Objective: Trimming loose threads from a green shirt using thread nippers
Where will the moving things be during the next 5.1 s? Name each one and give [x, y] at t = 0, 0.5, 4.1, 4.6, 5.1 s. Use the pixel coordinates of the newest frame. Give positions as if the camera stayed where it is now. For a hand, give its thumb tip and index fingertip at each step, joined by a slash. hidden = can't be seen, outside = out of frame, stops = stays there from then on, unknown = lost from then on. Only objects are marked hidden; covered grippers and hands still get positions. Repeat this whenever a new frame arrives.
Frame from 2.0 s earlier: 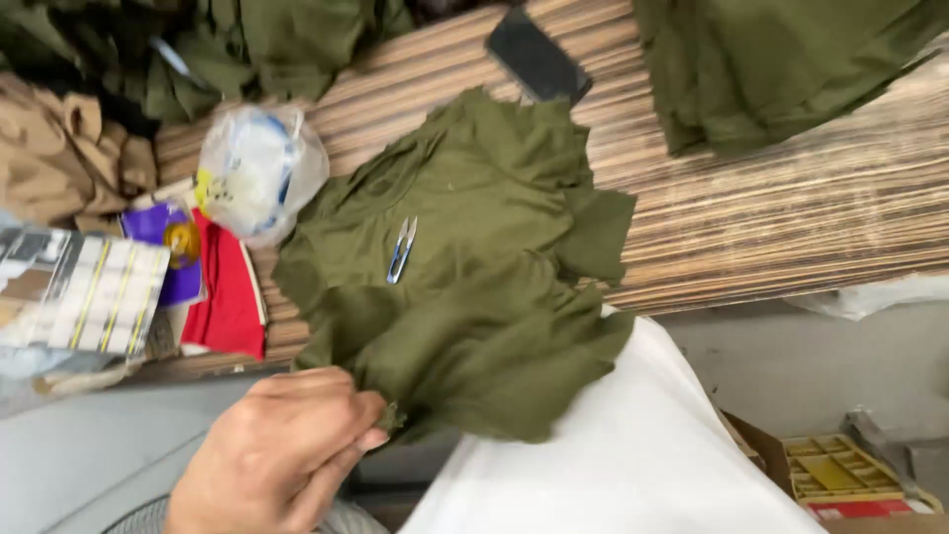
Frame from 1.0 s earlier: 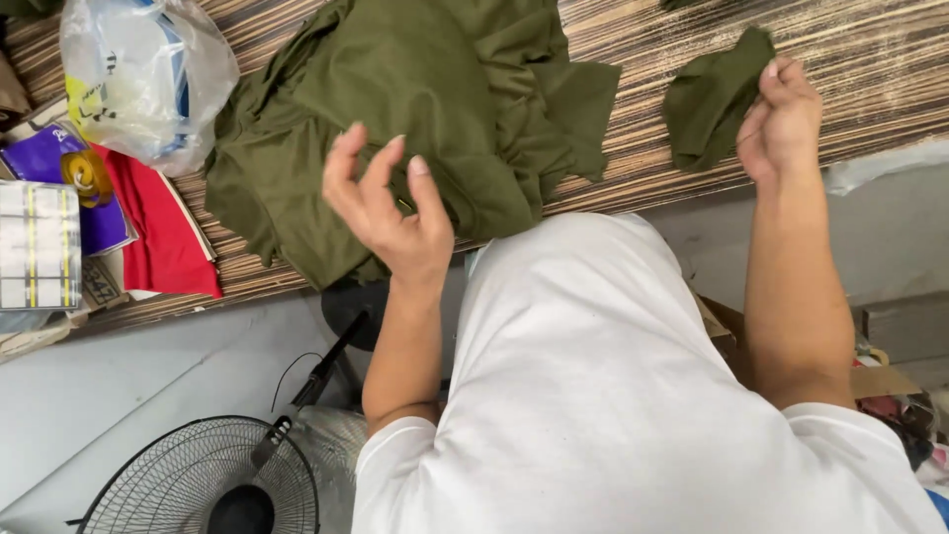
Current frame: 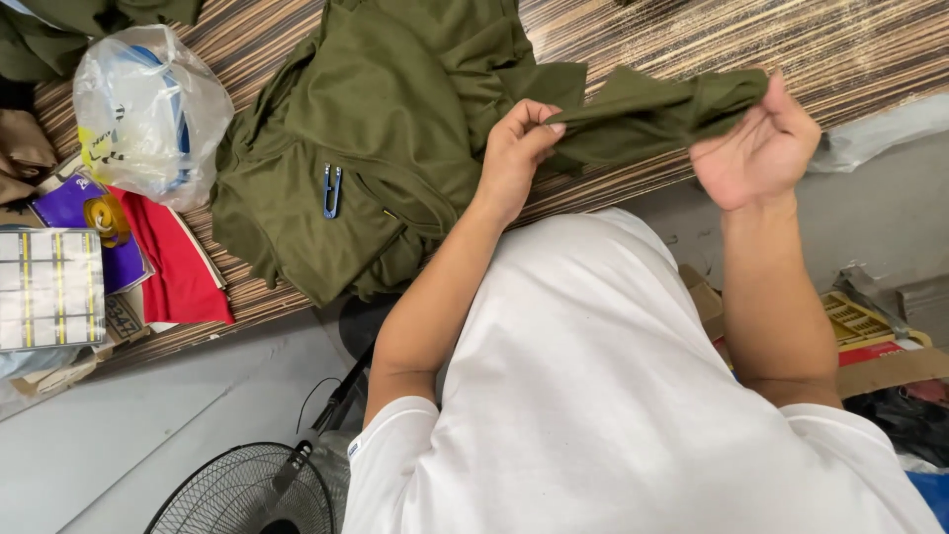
olive green shirt: [408, 111] [408, 111] [483, 220] [396, 151] [389, 151]
small green fabric piece: [652, 116] [662, 130] [556, 127] stops
blue thread nippers: [331, 191] [331, 191] [138, 276] [365, 199] [439, 175]
left hand: [561, 127]/[549, 130] [587, 146]/[596, 131] [200, 241]/[191, 252] [372, 188]/[379, 180] [474, 176]/[459, 171]
right hand: [774, 76]/[738, 80] [757, 95]/[742, 72] unknown

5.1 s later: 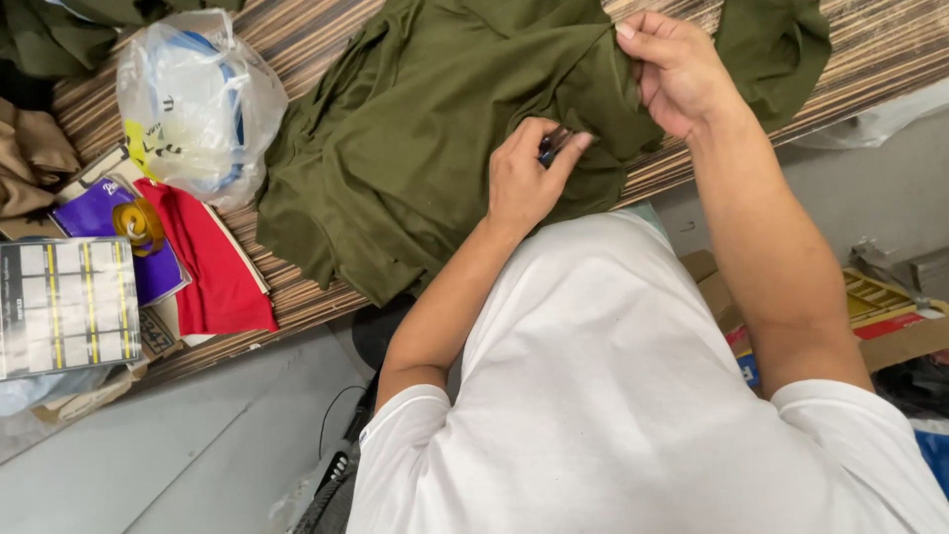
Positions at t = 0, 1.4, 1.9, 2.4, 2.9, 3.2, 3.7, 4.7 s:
olive green shirt: [482, 126] [467, 150] [489, 142] [472, 134] [461, 127] [465, 126] [488, 128] [493, 127]
blue thread nippers: [553, 144] [363, 182] [352, 205] [529, 157] [474, 106] [519, 162] [479, 133] [476, 137]
left hand: [586, 145]/[565, 142] [379, 176]/[376, 188] [361, 186]/[361, 194] [531, 158]/[547, 144] [484, 131]/[456, 79] [526, 173]/[529, 124] [517, 126]/[519, 132] [491, 126]/[490, 126]
right hand: [617, 33]/[620, 45] [565, 124]/[581, 126] [614, 64]/[621, 78] [541, 174]/[526, 120] [553, 105]/[522, 96] [612, 61]/[571, 43] [609, 93]/[591, 72] [655, 97]/[610, 77]

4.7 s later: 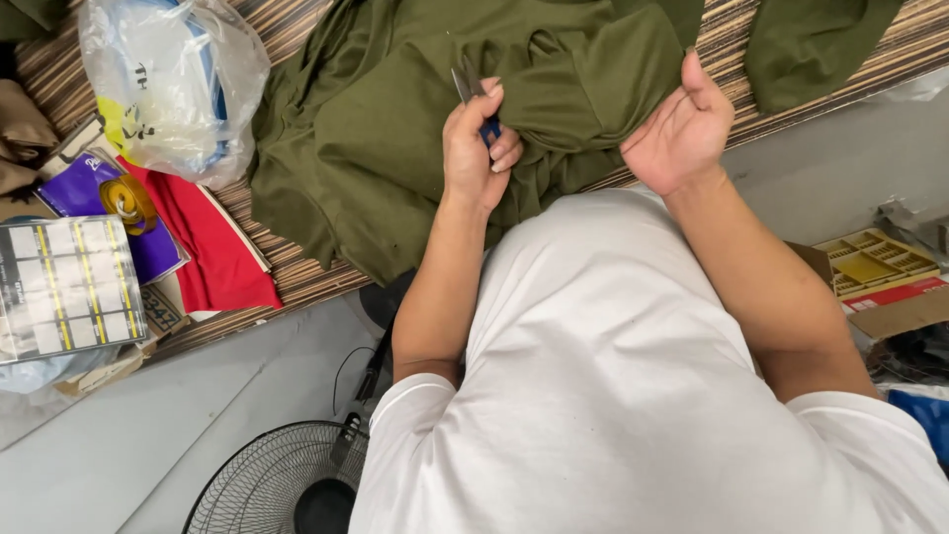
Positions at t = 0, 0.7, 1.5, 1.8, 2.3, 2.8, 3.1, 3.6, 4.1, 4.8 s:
olive green shirt: [497, 96] [501, 98] [524, 118] [512, 107] [590, 92] [522, 120] [501, 116] [534, 135] [534, 122] [522, 124]
blue thread nippers: [477, 108] [481, 104] [511, 66] [561, 52] [502, 104] [386, 163] [418, 171] [468, 208] [518, 192] [585, 181]
left hand: [494, 95]/[493, 96] [510, 94]/[517, 92] [563, 69]/[545, 50] [584, 60]/[568, 64] [512, 106]/[505, 95] [401, 150]/[402, 142] [423, 161]/[420, 135] [502, 185]/[501, 188] [553, 175]/[555, 186] [649, 175]/[634, 155]
right hand: [686, 60]/[633, 34] [711, 65]/[630, 41] [655, 129]/[653, 116] [665, 107]/[669, 84] outside [622, 257]/[567, 234] [564, 175]/[578, 146] [693, 86]/[681, 85] [672, 126]/[700, 100] [682, 174]/[667, 155]

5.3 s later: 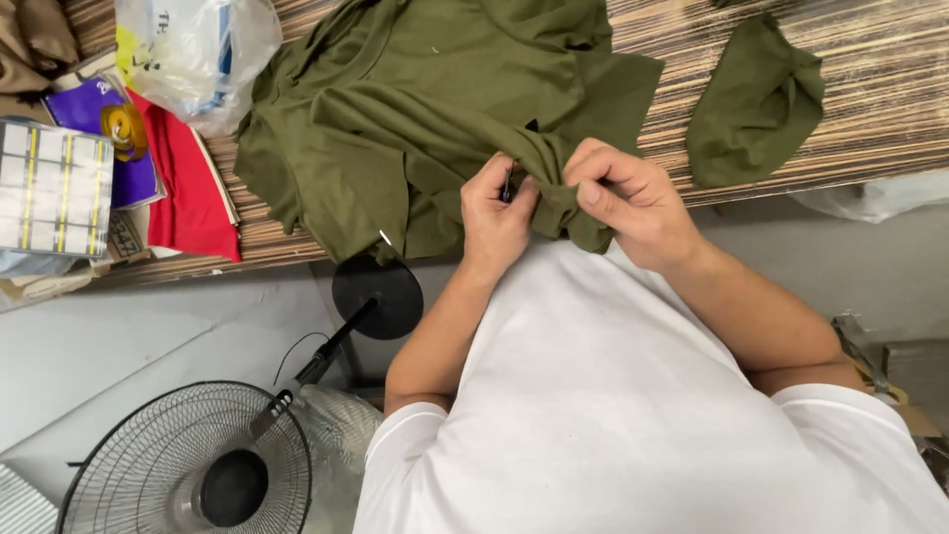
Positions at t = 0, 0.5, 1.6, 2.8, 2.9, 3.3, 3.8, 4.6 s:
olive green shirt: [460, 133] [483, 142] [448, 134] [446, 132] [445, 135] [447, 128] [438, 135] [438, 131]
blue thread nippers: [509, 184] [454, 166] [562, 197] [558, 185] [560, 190] [537, 205] [497, 194] [459, 165]
left hand: [533, 175]/[529, 177] [492, 164]/[489, 156] [579, 208]/[561, 156] [573, 197]/[552, 145] [578, 200]/[554, 147] [563, 198]/[532, 147] [524, 189]/[497, 144] [467, 164]/[467, 131]
right hand: [583, 183]/[572, 189] [592, 180]/[595, 170] [605, 159]/[588, 152] [595, 165]/[578, 160] [588, 180]/[576, 172] [577, 190]/[573, 175] [570, 187]/[559, 167] [585, 150]/[586, 154]

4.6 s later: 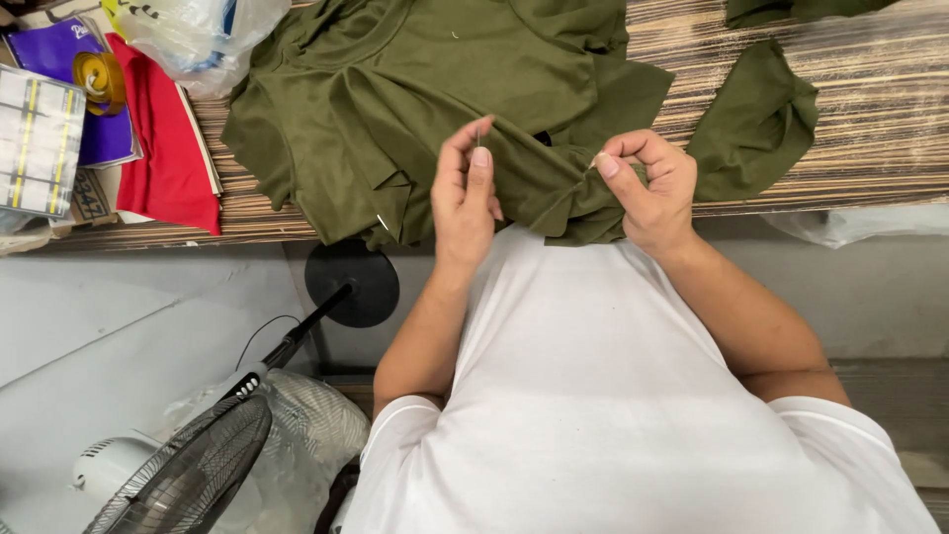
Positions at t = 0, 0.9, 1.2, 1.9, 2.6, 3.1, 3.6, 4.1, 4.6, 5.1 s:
olive green shirt: [460, 119] [425, 124] [411, 130] [421, 109] [432, 117] [432, 115] [401, 106] [441, 116] [468, 123] [482, 123]
blue thread nippers: [477, 156] [505, 179] [481, 167] [408, 142] [494, 239] [438, 219] [446, 127] [399, 120] [378, 139] [429, 127]
left hand: [487, 155]/[488, 122] [524, 199]/[526, 194] [499, 177]/[497, 179] [427, 136]/[432, 150] [463, 230]/[483, 222] [425, 220]/[462, 217] [471, 127]/[484, 160] [418, 99]/[437, 125] [373, 98]/[400, 117] [438, 94]/[463, 111]
right hand: [603, 153]/[603, 157] [566, 180]/[566, 188] [536, 206]/[541, 208] [538, 204]/[557, 196] [551, 213]/[567, 218] [583, 208]/[618, 204] [556, 185]/[548, 189] [566, 173]/[576, 171] [632, 167]/[638, 162] [568, 145]/[567, 106]

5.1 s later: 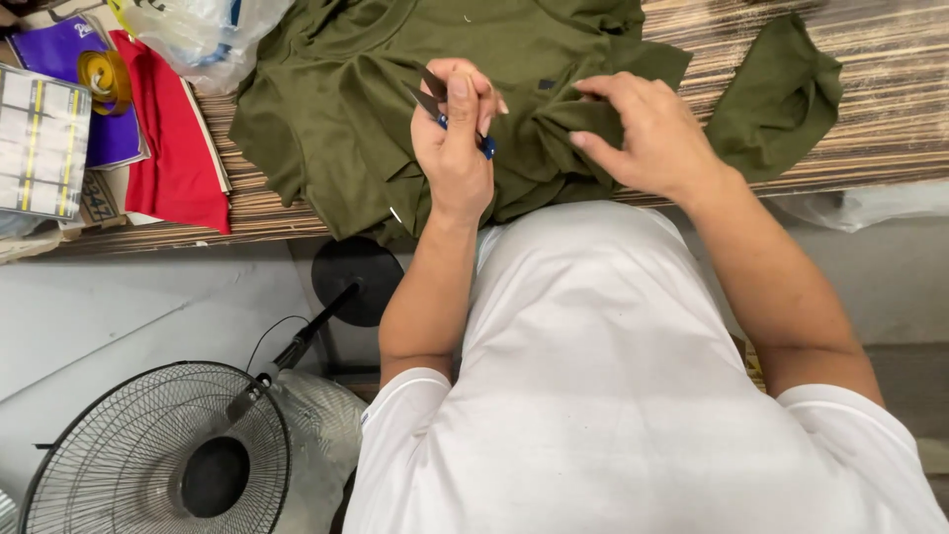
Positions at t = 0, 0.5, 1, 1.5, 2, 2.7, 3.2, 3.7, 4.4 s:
olive green shirt: [497, 111] [490, 111] [479, 109] [493, 106] [493, 100] [484, 102] [505, 88] [513, 102] [495, 102]
blue thread nippers: [449, 113] [451, 111] [557, 151] [519, 151] [515, 133] [482, 133] [513, 134] [461, 109] [538, 80]
left hand: [459, 78]/[484, 95] [453, 70]/[476, 94] [547, 156]/[557, 144] [513, 156]/[526, 147] [530, 130]/[516, 144] [484, 102]/[495, 127] [534, 113]/[542, 139] [511, 94]/[505, 113] [587, 76]/[545, 99]
right hand: [585, 132]/[584, 91] [569, 134]/[571, 132] [595, 122]/[610, 127] [662, 75]/[662, 86] [642, 100]/[630, 91] [598, 111]/[611, 110] [673, 88]/[700, 109] [686, 87]/[662, 87] [608, 144]/[627, 150]

